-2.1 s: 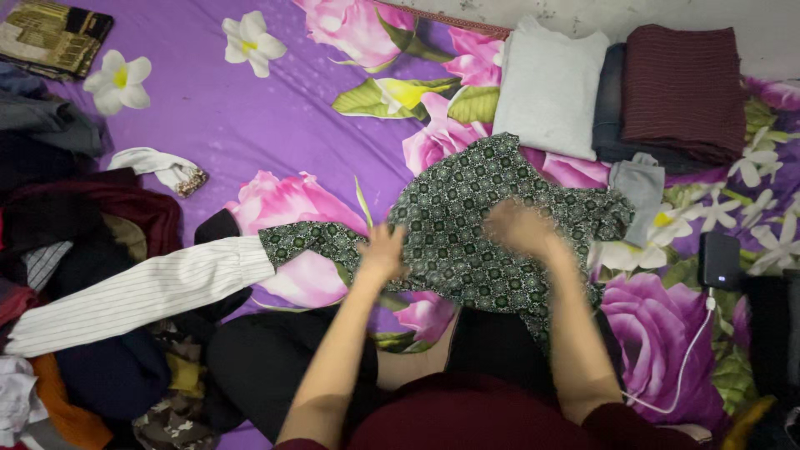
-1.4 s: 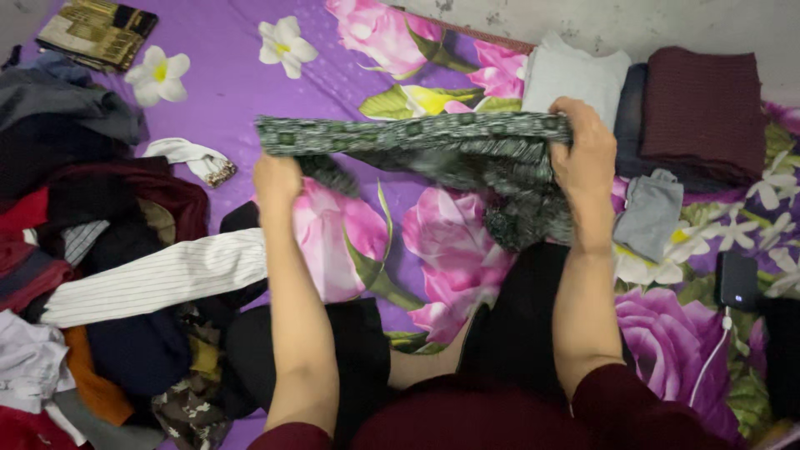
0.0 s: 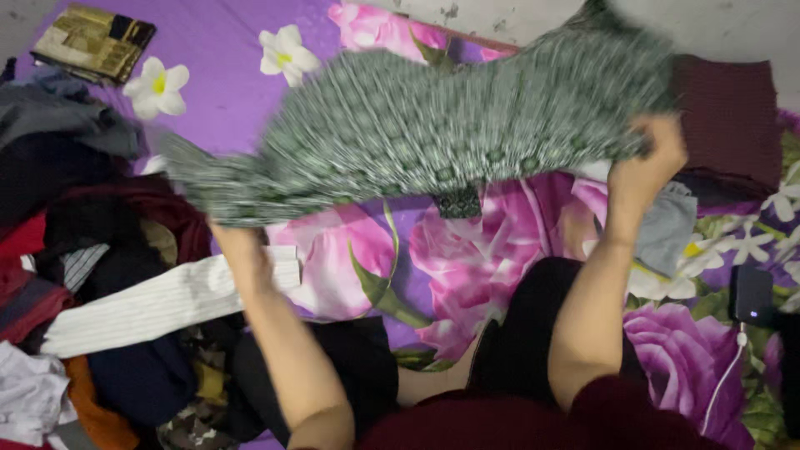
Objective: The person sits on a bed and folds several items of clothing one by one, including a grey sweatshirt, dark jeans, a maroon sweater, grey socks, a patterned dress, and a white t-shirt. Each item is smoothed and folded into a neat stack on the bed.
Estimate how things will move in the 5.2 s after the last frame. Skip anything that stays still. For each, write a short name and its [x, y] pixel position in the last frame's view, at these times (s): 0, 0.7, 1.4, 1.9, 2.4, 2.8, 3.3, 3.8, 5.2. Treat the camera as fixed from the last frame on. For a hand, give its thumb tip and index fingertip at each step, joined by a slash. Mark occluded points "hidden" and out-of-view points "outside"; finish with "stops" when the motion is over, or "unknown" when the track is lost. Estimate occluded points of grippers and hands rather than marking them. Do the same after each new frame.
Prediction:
green patterned shirt: [438, 131] [440, 186] [437, 204] [424, 207] [423, 214] [418, 211] [437, 211] [414, 227] [426, 163]
left hand: [239, 200]/[238, 178] [345, 194]/[325, 191] [317, 202]/[306, 204] [302, 162]/[304, 167] [328, 209]/[324, 212] [322, 188]/[320, 172] [390, 201]/[381, 173] [213, 181]/[223, 178] [344, 85]/[303, 52]
right hand: [634, 137]/[634, 127] [560, 204]/[577, 199] [559, 180]/[570, 173] [506, 153]/[509, 154] [512, 179]/[506, 170] [499, 194]/[490, 179] [529, 190]/[536, 178] [598, 261]/[588, 237] [524, 81]/[525, 62]

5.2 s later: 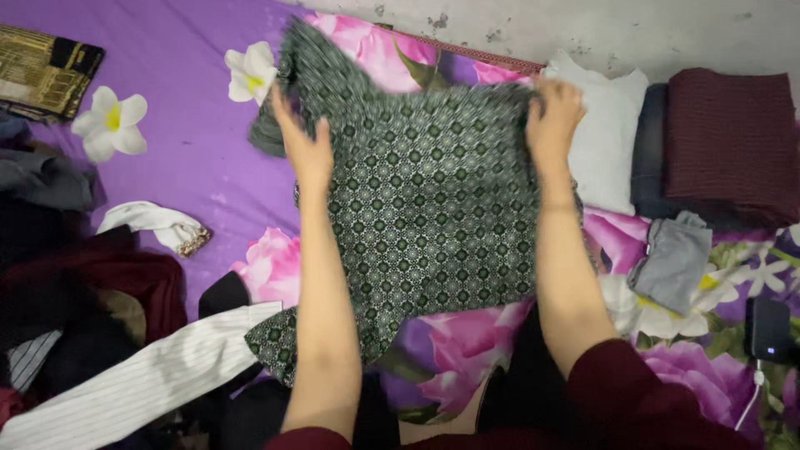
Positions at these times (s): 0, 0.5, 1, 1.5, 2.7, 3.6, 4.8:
green patterned shirt: [425, 206] [407, 213] [411, 211] [408, 213] [414, 208] [433, 195] [428, 184]
left hand: [325, 122]/[272, 88] [286, 208]/[265, 201] [346, 214]/[336, 203] [291, 194]/[276, 185] [319, 147]/[300, 136] [363, 309]/[319, 295] [304, 236]/[314, 201]
right hand: [534, 104]/[536, 83] [516, 156]/[529, 141] [574, 117]/[578, 98] [504, 136]/[526, 129] [499, 149]/[505, 127] [556, 249]/[567, 237] [577, 190]/[579, 182]

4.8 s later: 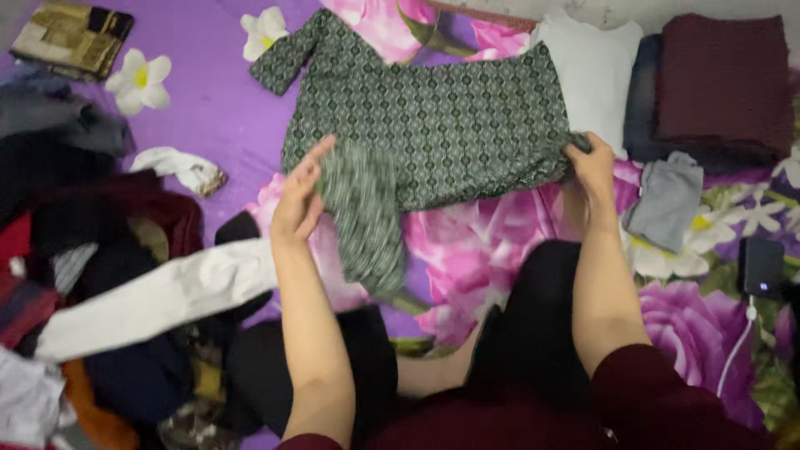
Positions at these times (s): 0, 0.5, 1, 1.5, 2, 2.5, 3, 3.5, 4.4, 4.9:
green patterned shirt: [425, 138] [416, 134] [416, 131] [421, 135] [418, 138] [411, 155] [409, 172] [408, 169] [405, 165] [412, 166]
left hand: [316, 171]/[325, 147] [310, 171]/[287, 171] [304, 185]/[300, 190] [300, 179]/[292, 182] [305, 208]/[294, 210] [281, 211]/[277, 222] [320, 215]/[315, 218] [374, 202]/[364, 187] [308, 213]/[323, 203] [313, 218]/[316, 216]
right hand: [564, 147]/[567, 141] [550, 145]/[579, 146] [490, 169]/[498, 170] [576, 180]/[578, 172] [533, 186]/[523, 168] [570, 203]/[565, 192] [523, 172]/[525, 166] [383, 96]/[385, 108] [504, 179]/[512, 177] [515, 200]/[518, 190]

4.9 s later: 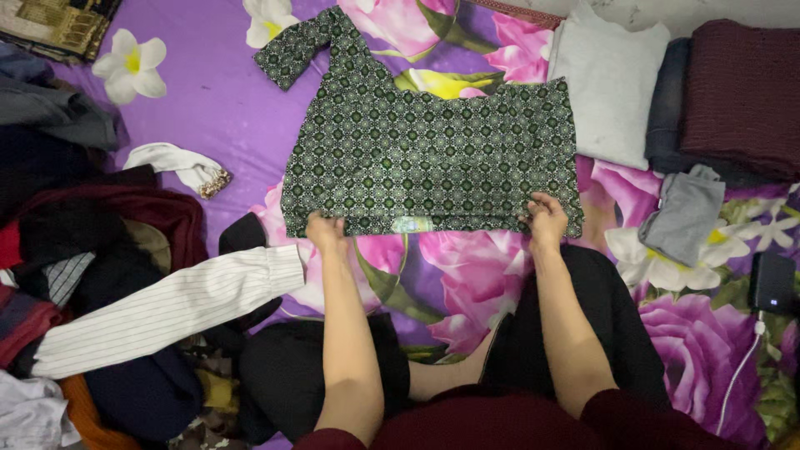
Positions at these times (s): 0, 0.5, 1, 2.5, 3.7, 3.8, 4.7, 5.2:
green patterned shirt: [425, 160] [425, 166] [424, 160] [415, 175] [418, 182] [418, 181] [418, 172] [415, 179]
left hand: [318, 211]/[322, 208] [402, 196]/[398, 176] [304, 177]/[298, 167] [302, 146]/[296, 138] [301, 199]/[303, 187] [300, 187]/[296, 176] [299, 148]/[294, 137] [306, 149]/[295, 134]
right hand: [530, 200]/[535, 190] [457, 199]/[453, 182] [530, 156]/[538, 142] [539, 119]/[535, 106] [541, 179]/[538, 172] [530, 171]/[530, 163] [312, 107]/[298, 100] [363, 126]/[354, 111]

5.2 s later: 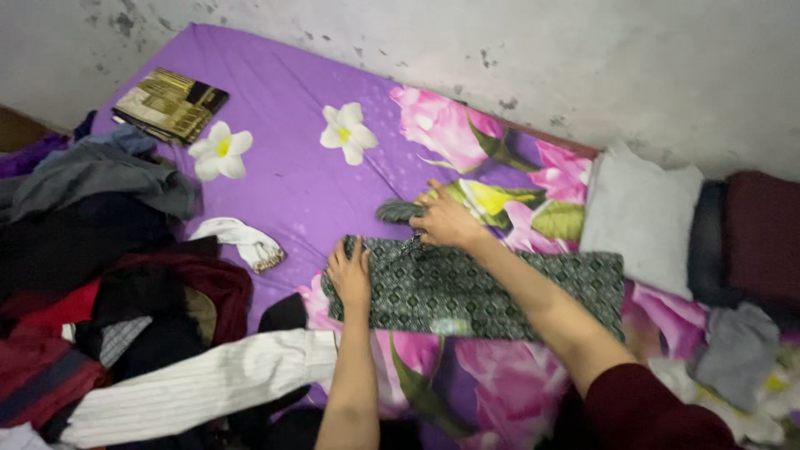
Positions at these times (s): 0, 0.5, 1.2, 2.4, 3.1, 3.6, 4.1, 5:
green patterned shirt: [469, 290] [473, 294] [486, 301] [479, 304] [473, 301] [471, 291] [426, 289] [401, 292]
left hand: [367, 251]/[358, 237] [385, 267]/[379, 253] [413, 301]/[410, 286] [383, 267]/[380, 258] [413, 285]/[402, 260] [564, 316]/[557, 292] [440, 274]/[453, 272] [431, 299]/[430, 282]
right hand: [425, 239]/[418, 225] [464, 323]/[457, 311] [485, 404]/[471, 375] [582, 286]/[601, 268] [571, 294]/[582, 273] [595, 298]/[618, 291] [463, 313]/[458, 291] [457, 301]/[462, 280]

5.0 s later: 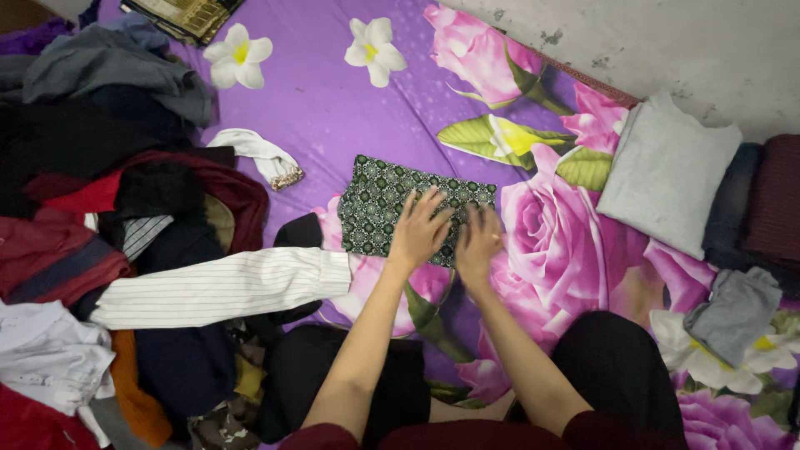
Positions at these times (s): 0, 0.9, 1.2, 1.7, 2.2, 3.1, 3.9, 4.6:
green patterned shirt: [406, 212] [409, 247] [410, 273] [490, 294] [636, 252] [744, 164] [728, 176] [706, 186]
left hand: [436, 220]/[437, 204] [371, 207]/[395, 208] [367, 247]/[381, 239] [426, 257]/[442, 246] [552, 205]/[568, 208] [649, 199]/[635, 165] [594, 213]/[595, 206] [411, 202]/[424, 189]
right hand: [459, 228]/[467, 208] [428, 279]/[421, 263] [473, 234]/[459, 235] [567, 249]/[497, 236] [708, 247]/[649, 222] [721, 215]/[750, 196] [724, 237]/[717, 219] [599, 188]/[568, 169]

